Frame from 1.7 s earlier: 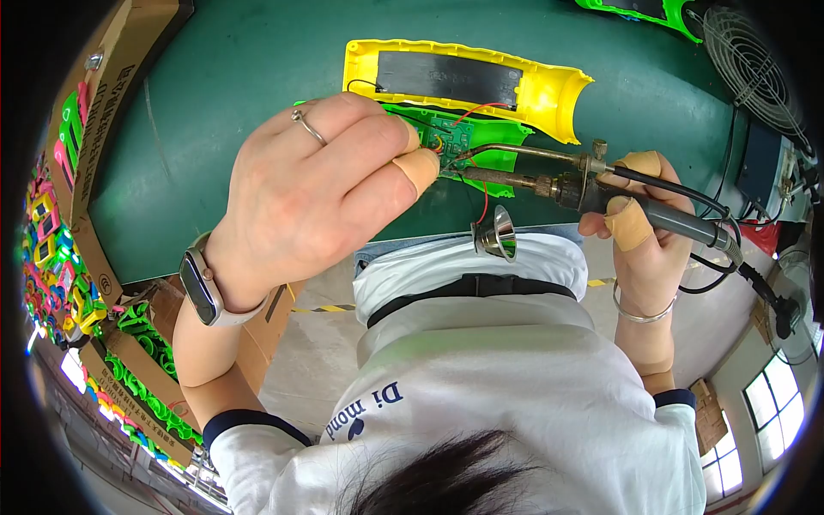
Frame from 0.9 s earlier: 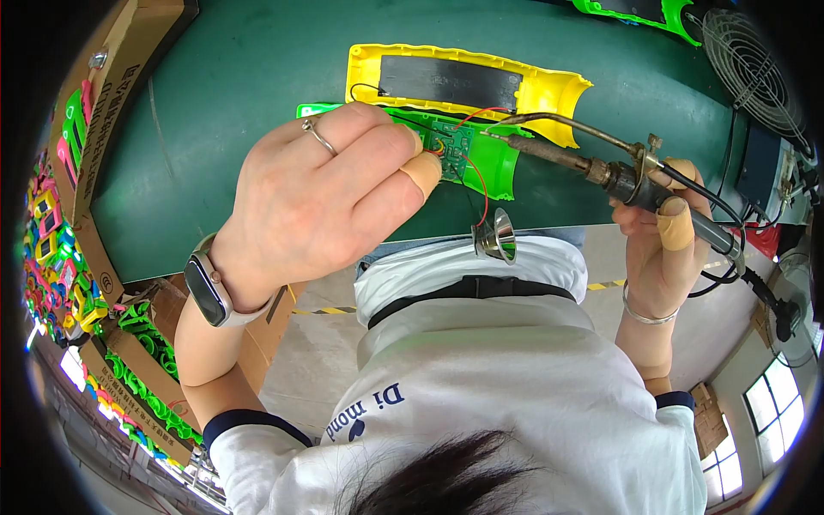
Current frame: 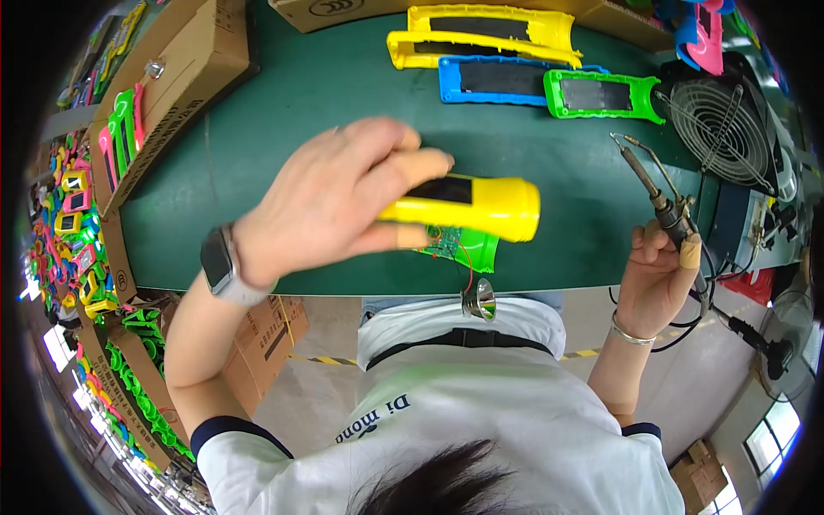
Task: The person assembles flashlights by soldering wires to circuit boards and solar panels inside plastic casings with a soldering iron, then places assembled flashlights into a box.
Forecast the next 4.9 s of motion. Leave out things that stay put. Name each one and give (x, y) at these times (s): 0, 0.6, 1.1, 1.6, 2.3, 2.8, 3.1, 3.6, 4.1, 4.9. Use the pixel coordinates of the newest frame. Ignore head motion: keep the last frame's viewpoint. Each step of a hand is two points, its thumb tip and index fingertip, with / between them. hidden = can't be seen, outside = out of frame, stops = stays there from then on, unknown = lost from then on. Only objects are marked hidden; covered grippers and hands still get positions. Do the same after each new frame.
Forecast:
soldering iron with solder feed tube: (669, 219) (664, 209) (667, 211) (656, 214) (678, 209) (693, 230) (668, 210) (587, 158) (652, 227) (589, 225)
yellow casing half with solar panel: (453, 202) (120, 93) (139, 110) (139, 110) (139, 110) (139, 110) (139, 110) hidden hidden hidden
green casing half with circuit board and reflector: (444, 242) (136, 83) (150, 109) (150, 109) (150, 109) (150, 109) (150, 109) hidden hidden hidden
green casing half with solar panel: (601, 97) (601, 97) (601, 97) (601, 97) (601, 97) (557, 161) (534, 194) (463, 155) (467, 169) (466, 160)
yellow casing half with circuit board and reflector: hidden outside outside outside (468, 228) (453, 215) stops
left hand: (409, 233)/(434, 170) (136, 122)/(106, 123) outside/(160, 12) outside (405, 251)/(438, 199) (493, 155)/(510, 142) (501, 248)/(523, 234) (463, 180)/(466, 169) (452, 192)/(467, 184) (447, 170)/(450, 160)
right hand: (696, 248)/(680, 217) (693, 239)/(675, 215) (692, 231)/(681, 197) (685, 242)/(681, 206) (697, 231)/(684, 217) (709, 252)/(699, 217) (693, 235)/(678, 204) (638, 194)/(613, 154) (680, 248)/(660, 206) (600, 240)/(610, 210)

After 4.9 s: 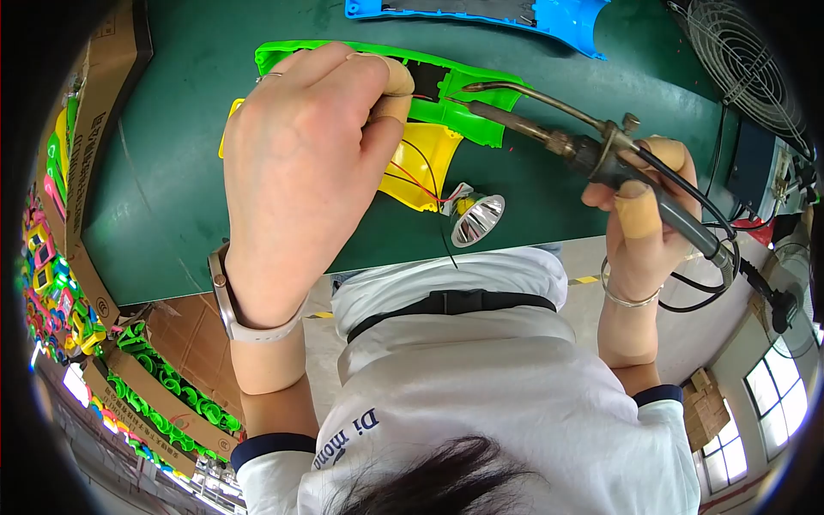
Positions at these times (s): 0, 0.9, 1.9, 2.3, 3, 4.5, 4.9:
soldering iron with solder feed tube: (603, 161) (582, 159) (662, 154) (664, 153) (667, 161) (470, 94) (463, 93)
left hand: (378, 98)/(381, 82) (382, 98)/(389, 84) (389, 96)/(390, 88) (390, 109)/(396, 96) (340, 150)/(341, 126) (288, 68)/(285, 62) (287, 67)/(282, 62)
right hand: (622, 186)/(630, 139) (597, 180)/(612, 150) (712, 196)/(685, 142) (713, 198)/(685, 144) (717, 201)/(691, 153) (486, 110)/(486, 88) (488, 99)/(488, 79)

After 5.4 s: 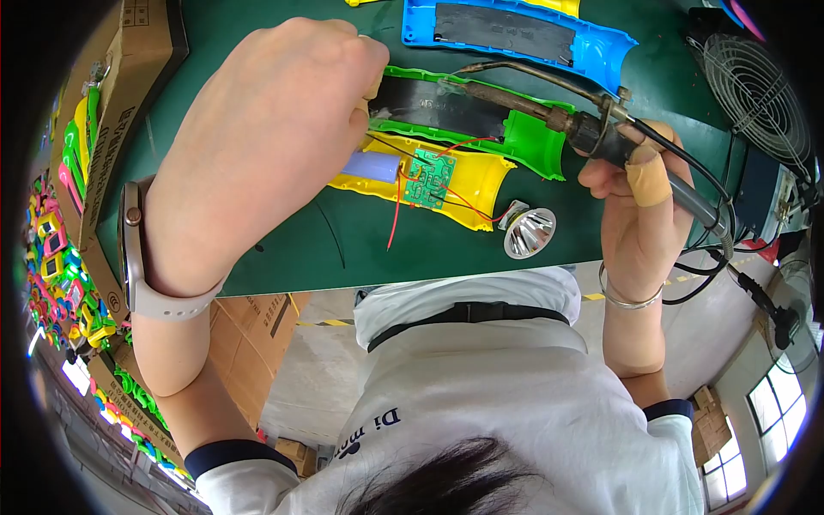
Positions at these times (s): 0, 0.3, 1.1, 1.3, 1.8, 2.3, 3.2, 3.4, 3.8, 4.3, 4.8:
soldering iron with solder feed tube: (599, 138) (626, 148) (653, 180) (632, 200) (624, 224) (590, 235) (610, 227) (626, 222) (656, 205) (661, 204) (627, 209)
yellow casing half with circuit board and reflector: (415, 174) (415, 174) (415, 174) (442, 161) (464, 158) (468, 157) (466, 160) (467, 160) (461, 163) (461, 163) (472, 159)
left hand: (336, 86)/(335, 82) (336, 85)/(337, 83) (322, 186)/(337, 137) (364, 193)/(376, 161) (451, 185)/(460, 174) (434, 190)/(439, 177) (432, 188)/(439, 175) (432, 187)/(440, 174) (417, 176)/(424, 149) (396, 224)/(420, 219) (424, 182)/(460, 169)
right hand: (635, 151)/(614, 127) (660, 163)/(635, 136) (686, 224)/(667, 166) (655, 233)/(647, 186) (646, 256)/(646, 215) (604, 253)/(613, 228) (635, 248)/(629, 216) (653, 243)/(641, 211) (686, 238)/(671, 199) (689, 240)/(676, 196) (654, 225)/(642, 192)

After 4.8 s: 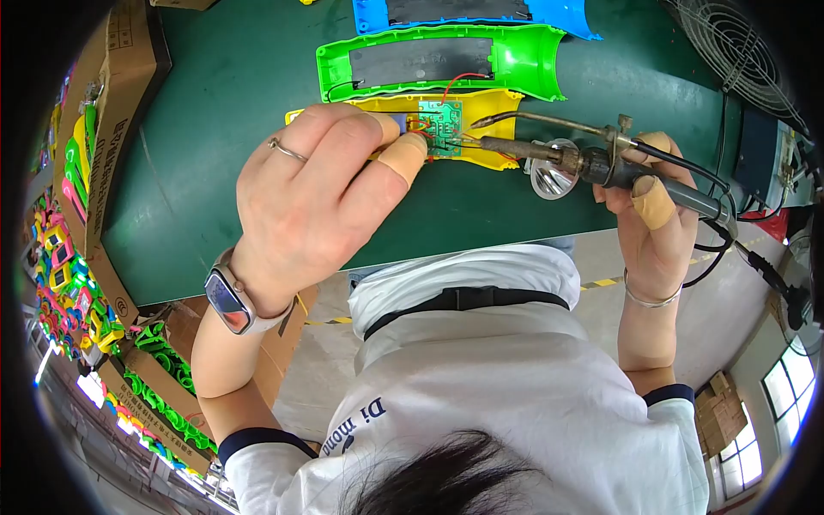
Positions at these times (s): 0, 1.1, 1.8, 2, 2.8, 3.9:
soldering iron with solder feed tube: (605, 169) (594, 167) (662, 148) (709, 151) (715, 118) (687, 84)
green casing half with solar panel: (438, 61) (438, 61) (446, 60) (444, 76) (75, 126) hidden
yellow casing half with circuit board and reflector: (420, 127) (415, 127) (414, 126) (414, 126) (68, 140) hidden
left hand: (382, 158)/(411, 139) (374, 164)/(408, 144) (372, 75)/(385, 33) (380, 78)/(392, 38) (93, 173)/(56, 179) unknown
right hand: (636, 183)/(620, 149) (628, 175)/(611, 149) (705, 174)/(676, 133) (745, 189)/(721, 144) (740, 154)/(721, 123) (725, 121)/(700, 76)

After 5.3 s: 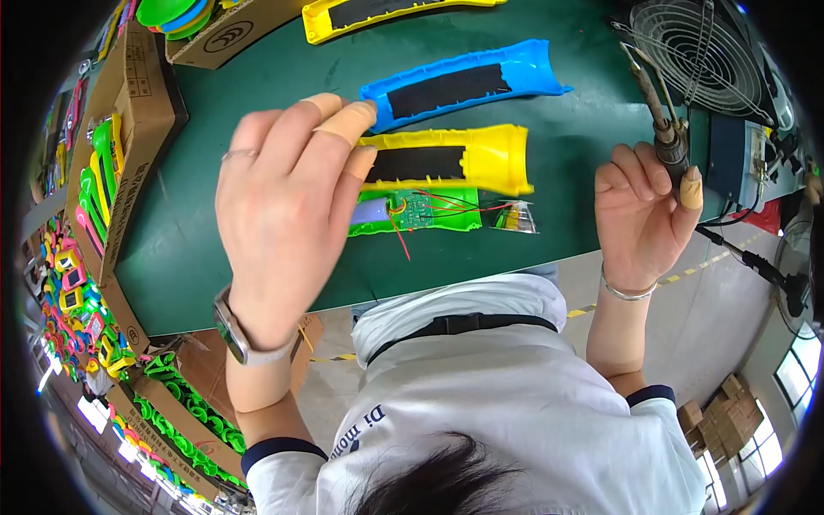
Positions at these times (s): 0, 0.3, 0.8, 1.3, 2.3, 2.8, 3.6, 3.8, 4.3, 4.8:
soldering iron with solder feed tube: (672, 148) (648, 132) (544, 93) (547, 194) (535, 196) (578, 199) (605, 176) (610, 175) (573, 179) (493, 158)
yellow casing half with solar panel: (431, 161) (419, 148) (392, 163) (400, 162) (400, 160) (401, 159) (399, 163) stops
left hand: (362, 162)/(369, 126) (437, 201)/(442, 182) (396, 182)/(393, 175) (391, 176)/(387, 169) (392, 174)/(386, 170) (394, 174)/(388, 169) (394, 184)/(390, 174) (391, 211)/(390, 198) (322, 216)/(305, 191) (309, 182)/(313, 167)
right hand: (697, 176)/(672, 130) (680, 160)/(640, 110) (595, 121)/(556, 97) (563, 213)/(572, 175) (545, 223)/(560, 180) (594, 216)/(598, 174) (634, 195)/(617, 164) (640, 195)/(619, 163) (606, 196)/(592, 162) (515, 171)/(514, 139)

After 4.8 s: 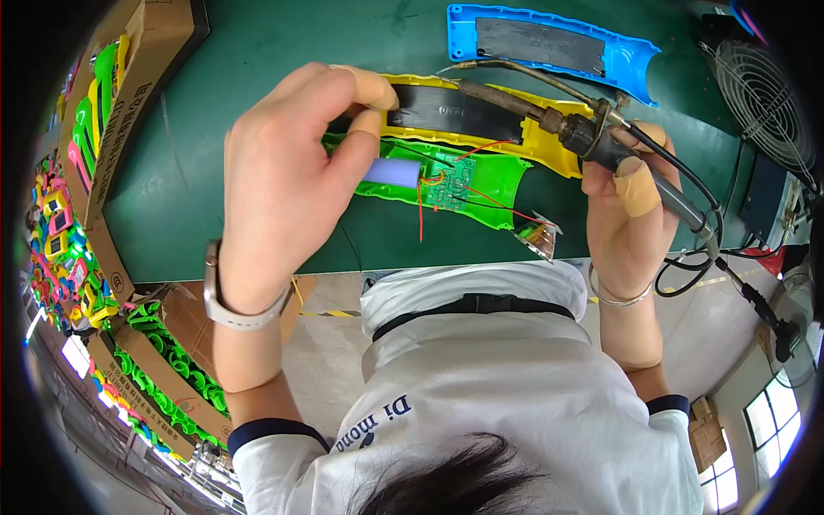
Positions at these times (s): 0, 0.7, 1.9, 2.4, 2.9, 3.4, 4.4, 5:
soldering iron with solder feed tube: (592, 139) (526, 140) (621, 142) (652, 181) (622, 236) (573, 245) (609, 236) (632, 216)
green casing half with circuit board and reflector: (431, 178) (431, 178) (431, 178) (431, 178) (442, 184) (444, 192) stops
left hand: (363, 115)/(374, 98) (359, 101)/(364, 90) (355, 102)/(359, 94) (376, 217)/(406, 211) (429, 217)/(430, 208) (407, 217)/(411, 209) (404, 214)/(414, 208) (419, 195)/(428, 182)
right hand: (619, 161)/(615, 126) (552, 165)/(546, 132) (650, 165)/(635, 130) (680, 214)/(674, 169) (646, 265)/(647, 215) (592, 260)/(598, 232) (634, 255)/(626, 219) (663, 243)/(645, 207)

